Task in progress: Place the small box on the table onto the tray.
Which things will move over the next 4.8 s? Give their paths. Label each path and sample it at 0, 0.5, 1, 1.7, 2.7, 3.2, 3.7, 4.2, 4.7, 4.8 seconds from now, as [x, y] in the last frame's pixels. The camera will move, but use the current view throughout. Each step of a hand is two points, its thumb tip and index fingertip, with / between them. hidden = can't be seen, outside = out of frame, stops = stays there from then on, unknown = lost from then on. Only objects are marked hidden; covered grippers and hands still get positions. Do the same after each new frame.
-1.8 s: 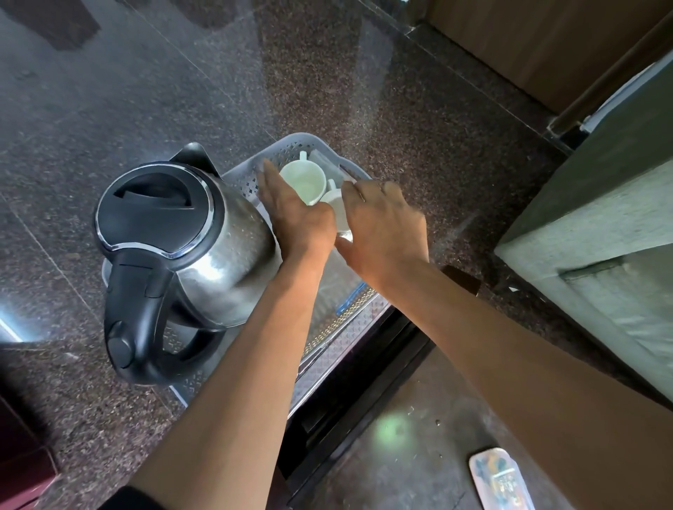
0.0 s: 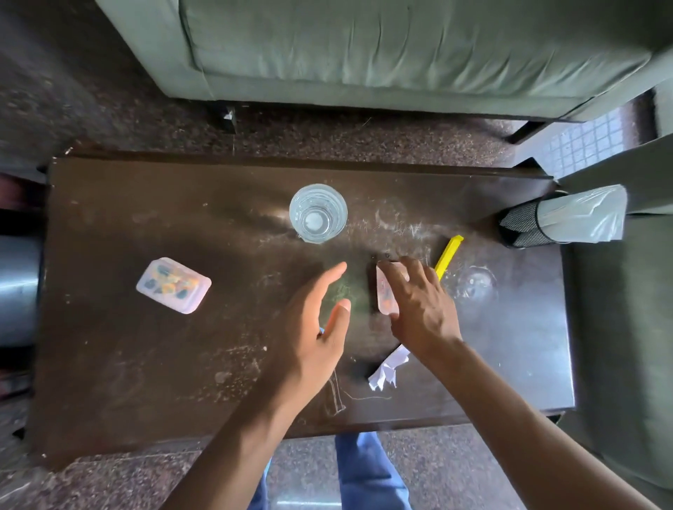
small pink-lidded box: [388, 288] [348, 273] [164, 273] outside outside outside outside outside outside outside
small pink-lidded box: [173, 285] [173, 285] [173, 281] [173, 276] outside outside outside outside stops
right hand: [397, 318]/[383, 260] [345, 314]/[365, 245] [243, 307]/[233, 223] [171, 294]/[170, 252] outside outside outside outside outside outside

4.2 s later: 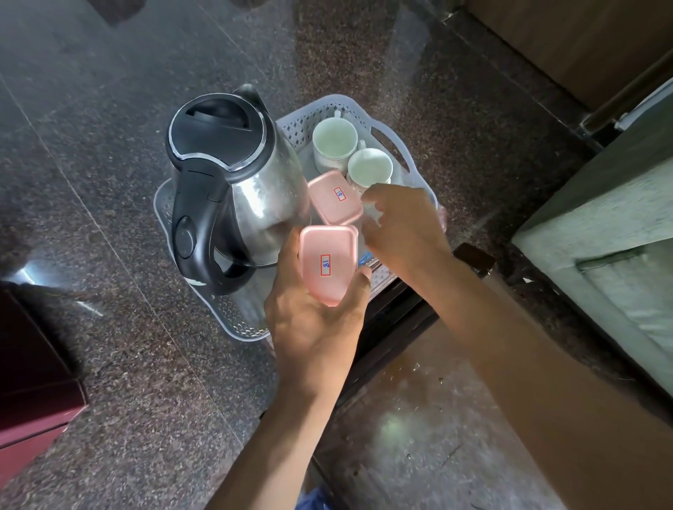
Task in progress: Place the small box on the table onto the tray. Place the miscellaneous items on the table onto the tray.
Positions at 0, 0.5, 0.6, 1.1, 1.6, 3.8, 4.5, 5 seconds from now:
small pink-lidded box: [328, 264] [430, 285] [436, 283] [382, 225] [296, 167] [273, 160] [271, 187] [271, 187]
left hand: [361, 267]/[298, 231] [397, 280]/[331, 191] [401, 281]/[345, 195] [293, 292]/[287, 296] [240, 261]/[197, 244] [236, 279]/[217, 271] [248, 289]/[188, 263] [315, 303]/[286, 244]
right hand: [367, 216]/[363, 201] [399, 274]/[361, 237] [404, 275]/[372, 241] [383, 218]/[399, 194] [335, 179]/[349, 156] [322, 185]/[321, 169] [316, 204]/[322, 183] [371, 271]/[375, 228]

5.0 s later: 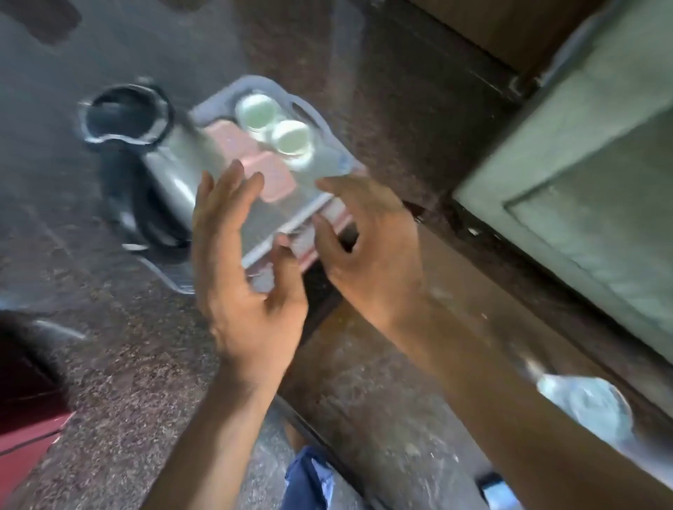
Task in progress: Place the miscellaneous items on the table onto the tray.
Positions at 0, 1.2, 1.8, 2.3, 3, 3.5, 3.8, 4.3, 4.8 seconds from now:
yellow bag clip: hidden outside outside outside [491, 471] [390, 323] [327, 228] [328, 233] [315, 248]
small blue and white packet: [498, 492] [498, 492] [498, 492] [498, 492] outside [439, 331] [375, 222] [356, 225] [341, 228]
left hand: [275, 239]/[249, 189] outside outside outside [533, 474]/[543, 469] [436, 330]/[430, 302] [332, 233]/[343, 213] [323, 239]/[328, 230] [327, 223]/[334, 206]
right hand: [323, 219]/[325, 185] outside outside outside outside [467, 355]/[481, 354] [377, 233]/[387, 208] [353, 213]/[349, 196] [349, 195]/[346, 174]

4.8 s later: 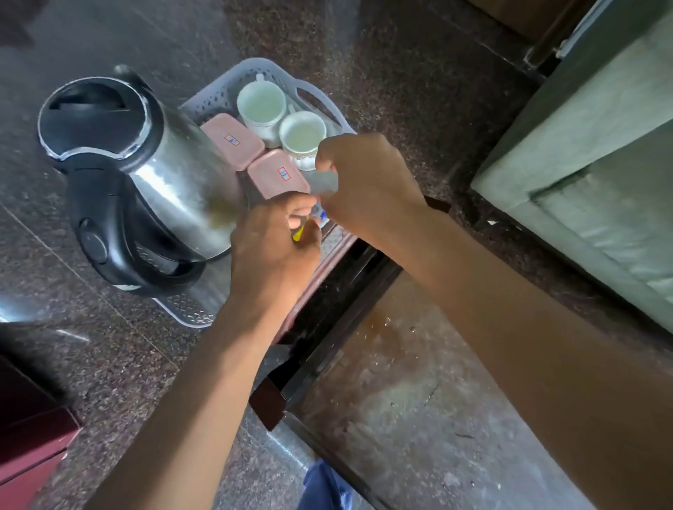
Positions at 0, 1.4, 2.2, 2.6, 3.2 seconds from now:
crumpled white paper strip: hidden outside outside [648, 497] [394, 277]
left hand: [309, 224]/[315, 202] outside outside/[600, 502] [525, 435]/[546, 438] [387, 295]/[405, 296]
right hand: [331, 188]/[324, 162] outside outside [624, 473]/[617, 471] [407, 341]/[407, 296]

